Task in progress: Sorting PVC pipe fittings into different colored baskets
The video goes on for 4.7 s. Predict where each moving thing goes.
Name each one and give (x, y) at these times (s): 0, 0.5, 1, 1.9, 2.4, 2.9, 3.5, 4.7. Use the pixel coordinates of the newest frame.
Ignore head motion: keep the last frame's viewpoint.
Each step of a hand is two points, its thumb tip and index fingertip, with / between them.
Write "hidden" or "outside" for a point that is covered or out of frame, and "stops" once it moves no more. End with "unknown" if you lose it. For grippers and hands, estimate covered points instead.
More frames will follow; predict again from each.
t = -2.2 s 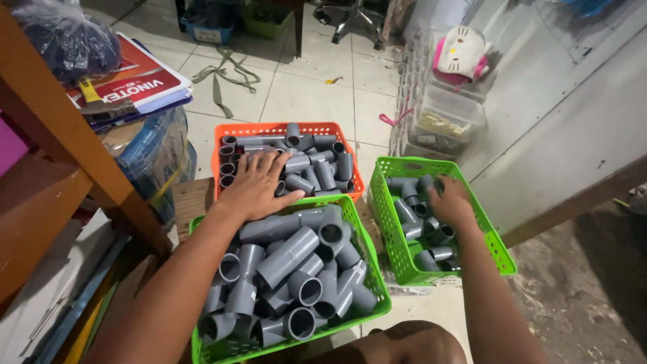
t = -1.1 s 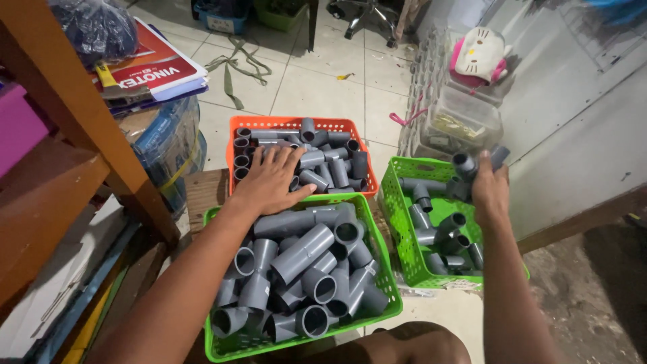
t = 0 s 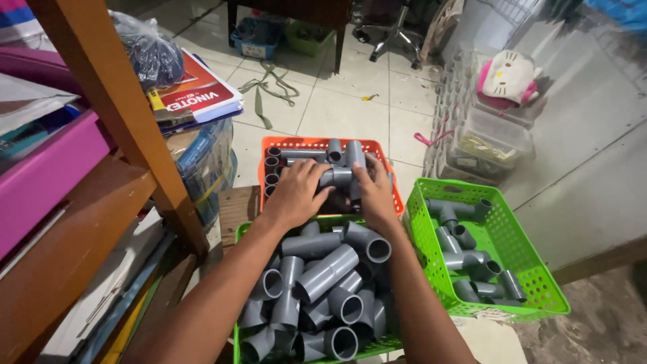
gray PVC tee fitting: (353, 167) (373, 161) (358, 173) (364, 158) (374, 160) (415, 275) (402, 308) (402, 308)
gray PVC tee fitting: (463, 261) (463, 261) (463, 261) (463, 261) (463, 261) (463, 261) (463, 261) (495, 233)
small gray PVC tee fitting: (328, 177) (322, 165) (295, 156) stops
left hand: (330, 191)/(329, 168) (323, 175)/(311, 160) (323, 172)/(321, 144) (315, 174)/(309, 160) (319, 176)/(308, 169) stops
right hand: (357, 163)/(366, 154) (380, 158)/(382, 155) (353, 164)/(347, 170) (376, 157)/(378, 152) (403, 150)/(389, 149) (416, 313)/(437, 291) (473, 262)/(482, 241) (506, 213)/(494, 211)

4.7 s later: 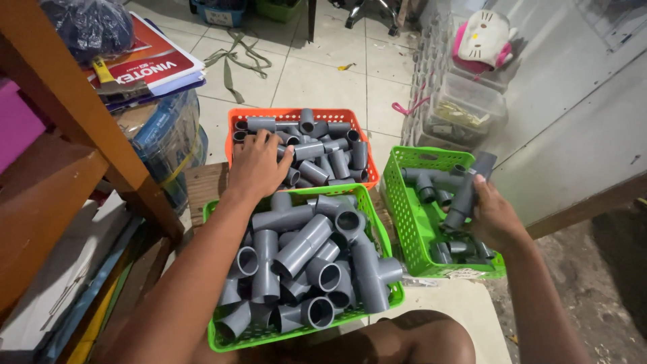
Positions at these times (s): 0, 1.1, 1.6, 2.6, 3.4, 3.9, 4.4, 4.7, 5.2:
gray PVC tee fitting: (466, 196) (320, 149) (336, 148) (324, 152) (309, 126) (319, 148) (292, 315) (289, 330) (279, 315)
left hand: (290, 150)/(277, 145) (293, 162)/(294, 127) (305, 159)/(299, 137) (307, 171)/(308, 139) (297, 145)/(286, 124) (302, 162)/(299, 133) (264, 332)/(268, 324) (285, 349)/(281, 303) (272, 338)/(269, 313)
right hand: (476, 176)/(466, 175) (323, 161)/(330, 140) (366, 132)/(366, 139) (360, 135)/(350, 131) (336, 145)/(328, 129) (339, 157)/(337, 148) (333, 146)/(328, 145) stops

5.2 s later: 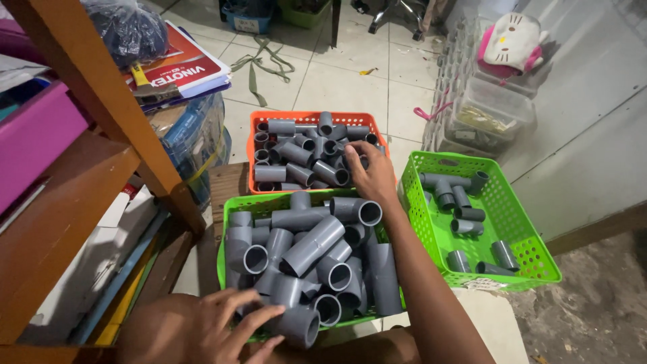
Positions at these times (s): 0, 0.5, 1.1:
gray PVC tee fitting: (289, 311) (301, 301) (276, 263)
left hand: (281, 334)/(279, 309) (293, 327)/(292, 297) (266, 296)/(273, 259)

